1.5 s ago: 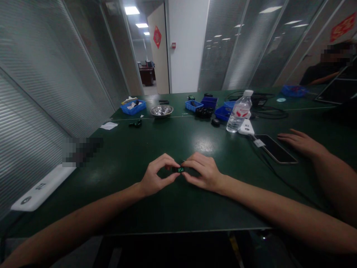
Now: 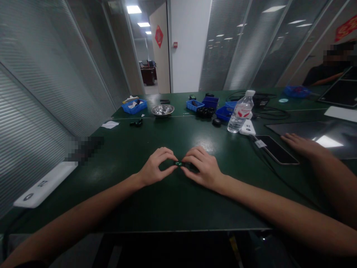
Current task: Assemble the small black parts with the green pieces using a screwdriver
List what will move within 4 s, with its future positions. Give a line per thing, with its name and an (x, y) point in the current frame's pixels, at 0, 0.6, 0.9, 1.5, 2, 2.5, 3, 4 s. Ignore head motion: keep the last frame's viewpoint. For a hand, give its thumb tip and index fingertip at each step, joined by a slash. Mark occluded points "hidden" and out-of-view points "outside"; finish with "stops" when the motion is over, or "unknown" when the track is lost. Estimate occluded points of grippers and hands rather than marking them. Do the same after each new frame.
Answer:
small screwdriver: (191, 166) (192, 163) (187, 166) (184, 166) stops
left hand: (175, 167)/(177, 162) (172, 163)/(173, 157) (174, 166)/(176, 163) (175, 168)/(177, 164) (175, 169)/(177, 166) (176, 169)/(176, 167) (176, 169)/(177, 167) (177, 171)/(179, 170)
right hand: (185, 168)/(183, 163) (191, 164)/(190, 163) (186, 167)/(184, 164) (184, 168)/(182, 166) (185, 168)/(185, 167) (184, 168)/(186, 168) (185, 168)/(186, 169) (184, 171)/(186, 170)

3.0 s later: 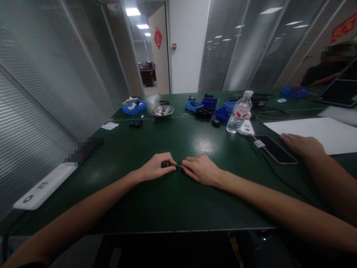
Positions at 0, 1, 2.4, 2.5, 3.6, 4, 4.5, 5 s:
left hand: (176, 169)/(176, 167) (177, 171)/(179, 170) (177, 170)/(181, 168) (177, 170)/(181, 168) (177, 169)/(183, 166) (176, 168)/(183, 165) (173, 161)/(180, 157) (179, 172)/(181, 167)

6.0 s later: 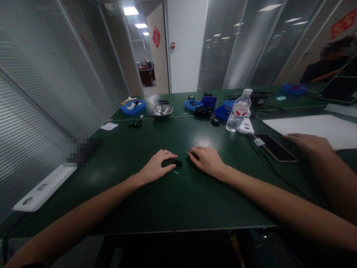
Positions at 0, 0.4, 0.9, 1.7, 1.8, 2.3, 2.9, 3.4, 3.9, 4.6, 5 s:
small black plastic housing: (176, 163) (168, 153) (120, 137) stops
left hand: (175, 166)/(179, 158) (167, 155)/(170, 151) (120, 139)/(117, 138) (178, 175)/(180, 171) (178, 174)/(179, 172) (146, 139)/(145, 137) (121, 136)/(119, 136) (118, 137)/(116, 137) (117, 137)/(117, 138) (119, 137)/(119, 136) (118, 138)/(119, 136)

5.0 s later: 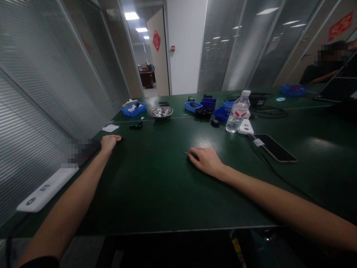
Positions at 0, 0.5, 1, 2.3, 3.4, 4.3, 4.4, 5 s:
small black plastic housing: (120, 138) (121, 138) (125, 137) (179, 158) (180, 176) (181, 186) stops
small screwdriver: (194, 156) (194, 155) (194, 155) (188, 158) (191, 187) (190, 201) stops
left hand: (120, 140)/(120, 137) (120, 139)/(121, 137) (126, 138)/(126, 137) (177, 165)/(179, 160) (175, 186)/(177, 181) (178, 198)/(176, 196) (176, 198)/(175, 197) (173, 196)/(172, 198)
right hand: (190, 156)/(190, 156) (190, 156)/(189, 156) (190, 156)/(189, 156) (182, 163)/(181, 165) (189, 187)/(183, 178) (185, 192)/(189, 192) (186, 191)/(189, 192) (185, 188)/(188, 191)

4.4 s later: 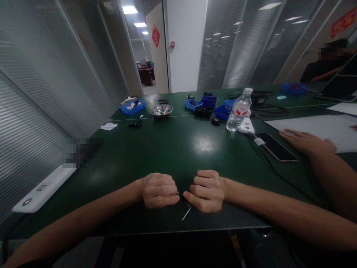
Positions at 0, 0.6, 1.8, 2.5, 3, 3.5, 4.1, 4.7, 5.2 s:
small black plastic housing: (181, 195) (180, 194) (179, 190) (179, 193) (181, 189) (181, 188) (179, 186) (178, 169) (174, 165)
small screwdriver: (191, 207) (192, 206) (193, 200) (196, 201) (196, 200) (194, 196) (186, 189) (187, 172) (186, 166)
small green piece: hidden hidden hidden (180, 193) (181, 191) (181, 188) (179, 177) (178, 168) hidden
left hand: (175, 203)/(174, 202) (172, 202)/(171, 203) (172, 197)/(170, 193) (177, 199)/(176, 188) (179, 195)/(183, 186) (177, 191)/(182, 184) (178, 192)/(179, 184) (173, 171)/(175, 167) (174, 168)/(175, 164)
right hand: (186, 196)/(189, 197) (185, 192)/(188, 196) (188, 196)/(185, 189) (185, 198)/(192, 190) (184, 199)/(193, 192) (184, 196)/(185, 186) (184, 190)/(180, 180) (185, 174)/(183, 167) (181, 171)/(182, 165)

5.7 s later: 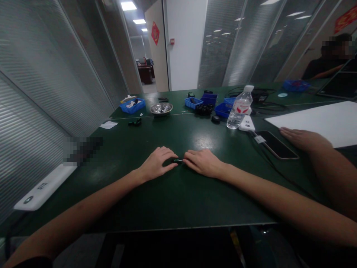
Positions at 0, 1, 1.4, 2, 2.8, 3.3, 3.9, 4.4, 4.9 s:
left hand: (176, 166)/(178, 159) (175, 166)/(178, 162) (176, 167)/(178, 165) (175, 167)/(180, 164) (177, 166)/(181, 166) (179, 168)/(181, 168) (179, 170)/(181, 168) (178, 169)/(180, 165) (174, 166)/(177, 163)

